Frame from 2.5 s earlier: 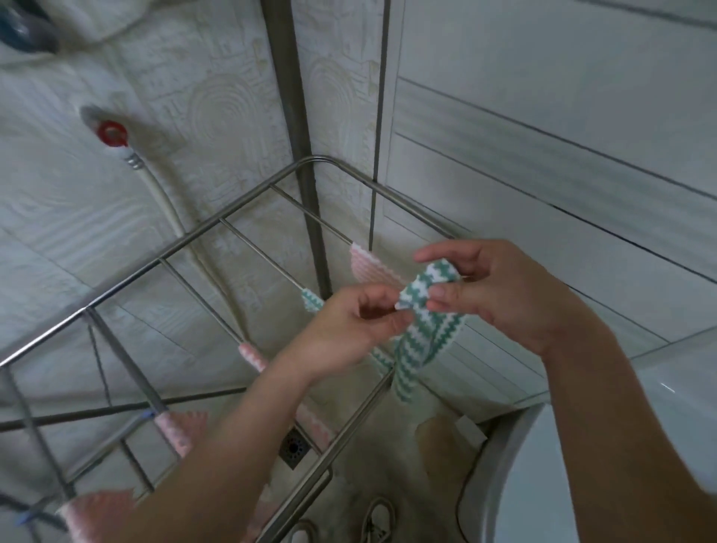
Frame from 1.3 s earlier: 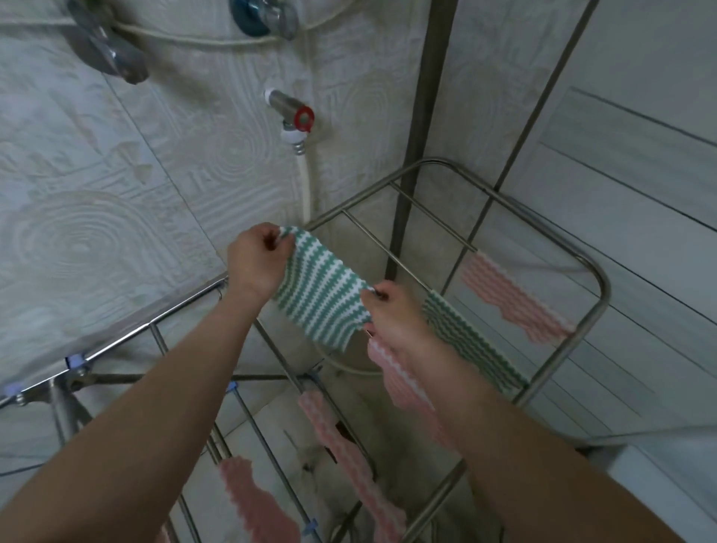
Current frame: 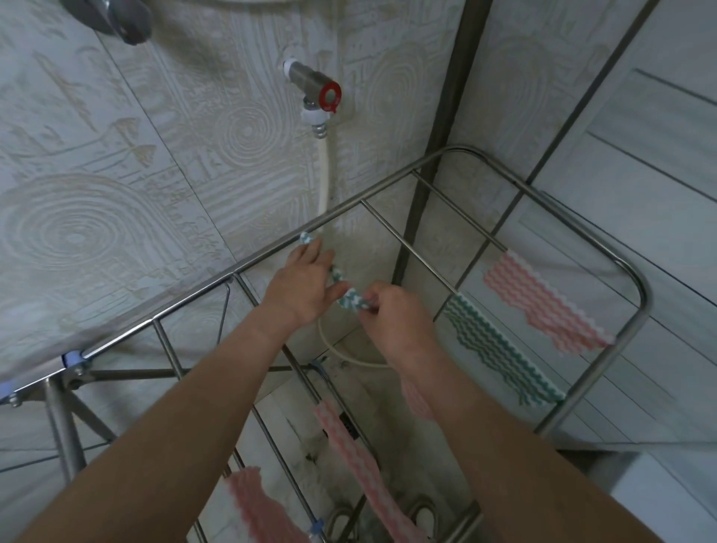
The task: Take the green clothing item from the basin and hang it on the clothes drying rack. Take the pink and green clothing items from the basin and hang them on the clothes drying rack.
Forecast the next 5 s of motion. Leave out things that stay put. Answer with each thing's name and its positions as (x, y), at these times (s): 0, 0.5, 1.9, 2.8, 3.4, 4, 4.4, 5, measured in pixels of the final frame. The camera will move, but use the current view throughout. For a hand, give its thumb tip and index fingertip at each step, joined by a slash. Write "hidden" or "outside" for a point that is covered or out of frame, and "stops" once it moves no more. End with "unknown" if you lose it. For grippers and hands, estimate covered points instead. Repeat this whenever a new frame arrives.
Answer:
green-and-white zigzag cloth: (339, 286) (318, 256) (345, 280) stops
left hand: (347, 283)/(329, 247) (362, 300)/(362, 301) outside outside unknown
right hand: (361, 303)/(363, 300) (414, 352)/(414, 358) outside unknown

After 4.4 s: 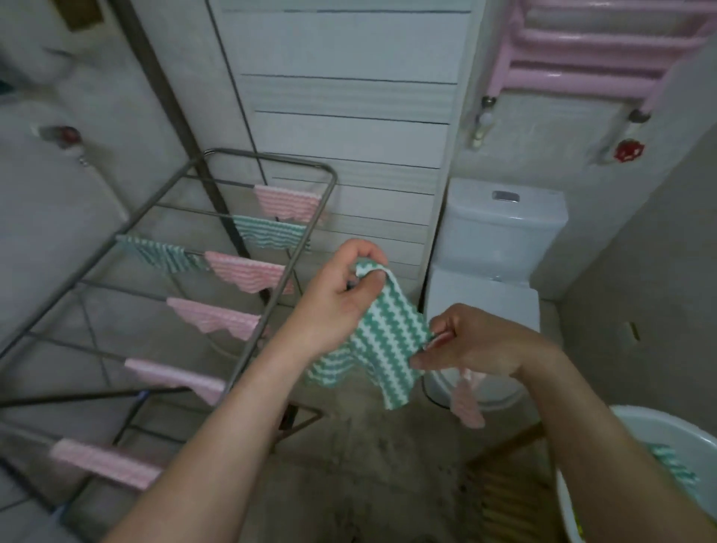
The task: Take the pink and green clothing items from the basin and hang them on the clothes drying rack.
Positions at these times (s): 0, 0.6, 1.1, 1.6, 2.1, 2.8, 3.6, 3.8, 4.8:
green-and-white zigzag cloth: (381, 334) (161, 357) (3, 334) (61, 341) (86, 352) (90, 364) (75, 354) (74, 355) (63, 355)
pink-and-white zigzag cloth: (467, 394) (164, 383) outside (112, 340) (112, 337) (107, 347) (121, 347) (111, 340) (55, 303)
left hand: (380, 272)/(384, 264) (115, 324)/(105, 319) outside outside/(23, 312) (39, 343)/(42, 307) (79, 334)/(42, 322) (6, 339)/(12, 333) (42, 333)/(27, 334) (38, 305)/(55, 305)
right hand: (405, 359)/(406, 360) (184, 321)/(190, 350) (30, 299)/(46, 312) (101, 322)/(105, 320) (106, 314)/(118, 319) (73, 347)/(84, 350) (88, 355)/(98, 343) (80, 354)/(89, 345) (25, 295)/(15, 287)

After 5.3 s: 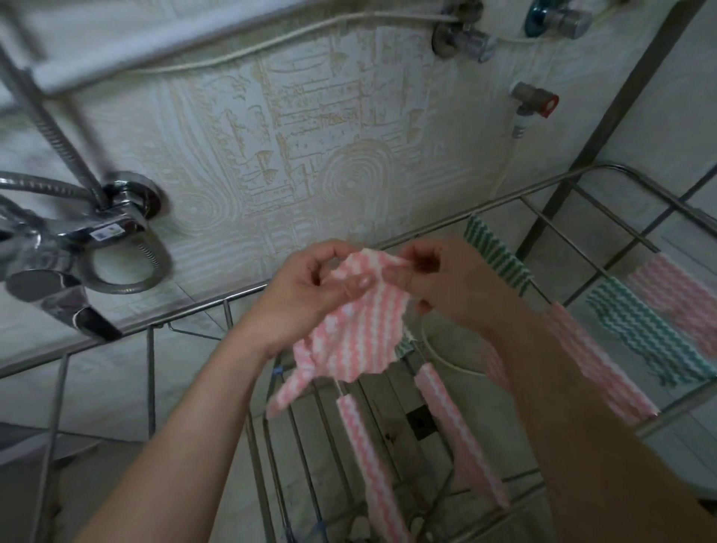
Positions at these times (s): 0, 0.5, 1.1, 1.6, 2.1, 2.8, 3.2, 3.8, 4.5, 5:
pink-and-white zigzag cloth: (353, 319) (324, 322) (322, 334) (316, 331) (319, 331) (313, 325) stops
left hand: (371, 276)/(369, 267) (259, 304)/(263, 283) (296, 338)/(292, 307) (337, 357)/(313, 297) (332, 355)/(305, 291) (381, 353)/(390, 339) outside outside outside outside
right hand: (382, 270)/(389, 277) (369, 255)/(372, 265) (345, 288)/(358, 272) (311, 304)/(314, 309) (396, 334)/(397, 320) (475, 385)/(465, 371) outside outside outside unknown

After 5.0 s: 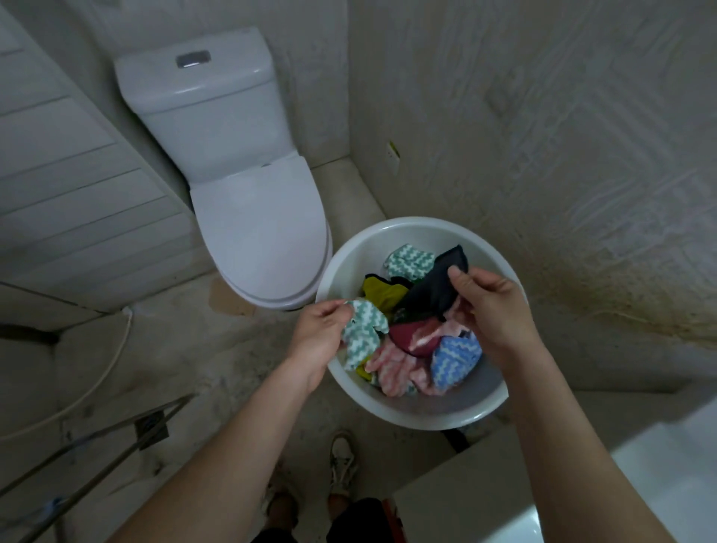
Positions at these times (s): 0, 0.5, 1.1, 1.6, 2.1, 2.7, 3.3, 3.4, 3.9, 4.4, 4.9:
green-and-white zigzag cloth: (363, 333) (368, 334) (351, 350) (244, 362) outside outside outside hidden outside outside outside
pink-and-white zigzag cloth: (448, 330) (427, 307) (391, 332) (268, 329) outside outside outside hidden outside outside outside
black and maroon garment: (428, 297) (407, 279) (407, 279) (407, 279) (407, 279) hidden hidden hidden hidden hidden hidden
left hand: (354, 304)/(362, 308) (389, 323)/(372, 302) (373, 318)/(374, 311) (235, 296)/(252, 321) outside outside unknown
right hand: (449, 271)/(454, 292) (402, 359)/(399, 337) (405, 296)/(401, 299) (275, 246)/(285, 285) outside outside unknown

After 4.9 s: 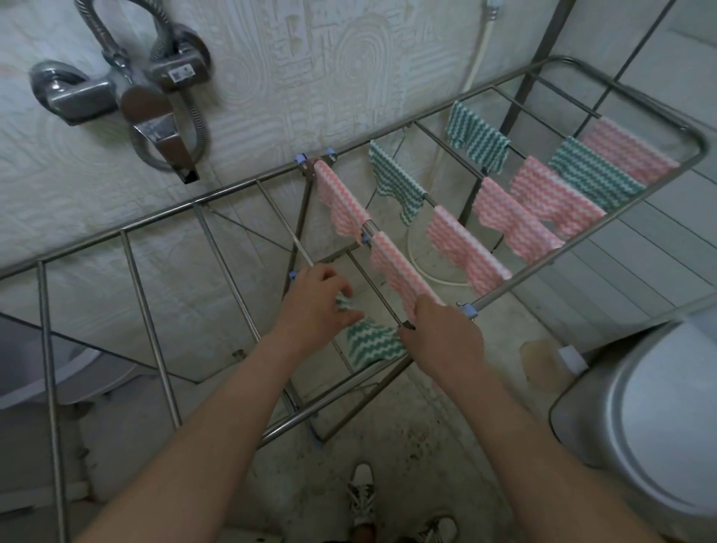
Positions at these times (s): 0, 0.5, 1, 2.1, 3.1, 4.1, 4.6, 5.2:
pink-and-white zigzag cloth: (406, 382) (398, 391) (398, 378) (280, 258) (286, 232) (273, 209) (283, 211) (295, 248)
left hand: (362, 313)/(348, 293) (371, 325)/(352, 291) (368, 315)/(362, 301) (274, 252)/(270, 224) (251, 227)/(261, 215) (254, 205)/(254, 187) (247, 214)/(239, 167) (270, 245)/(272, 223)
right hand: (404, 321)/(419, 316) (377, 340)/(393, 354) (376, 322)/(382, 322) (229, 201)/(250, 211) (308, 192)/(316, 182) (292, 169)/(299, 171) (312, 202)/(292, 170) (301, 218)/(304, 226)

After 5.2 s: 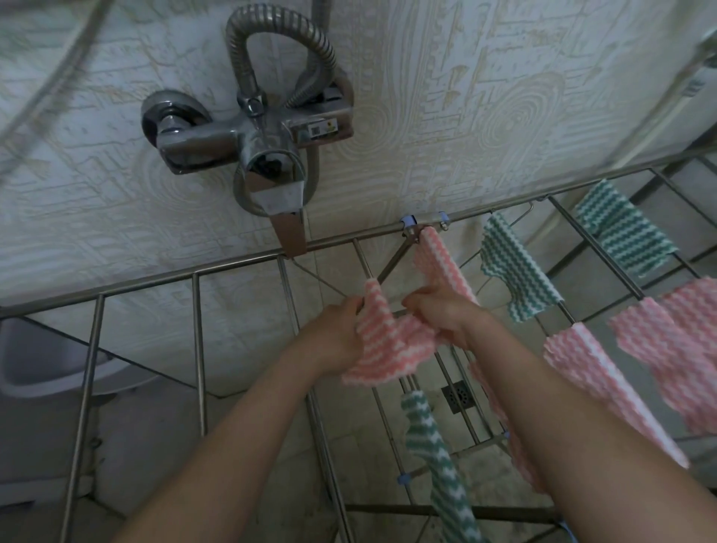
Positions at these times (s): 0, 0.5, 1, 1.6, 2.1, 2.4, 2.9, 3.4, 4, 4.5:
pink-and-white zigzag cloth: (387, 338) (384, 310) (389, 299) (395, 292) (392, 336) (393, 316) (389, 309) (390, 310) (420, 361) (420, 361)
left hand: (361, 334)/(365, 300) (357, 249)/(353, 255) (362, 245)/(347, 247) (365, 308)/(380, 296) (394, 301)/(373, 260) (393, 284)/(365, 242) (397, 301)/(373, 254) (399, 301)/(372, 253) (427, 305)/(418, 269) (688, 478)/(714, 482)
right hand: (402, 302)/(401, 308) (390, 293)/(407, 299) (426, 303)/(426, 290) (438, 304)/(441, 279) (407, 313)/(420, 307) (424, 316)/(440, 298) (388, 329)/(400, 326) (402, 335)/(398, 340) (472, 380)/(457, 376) outside

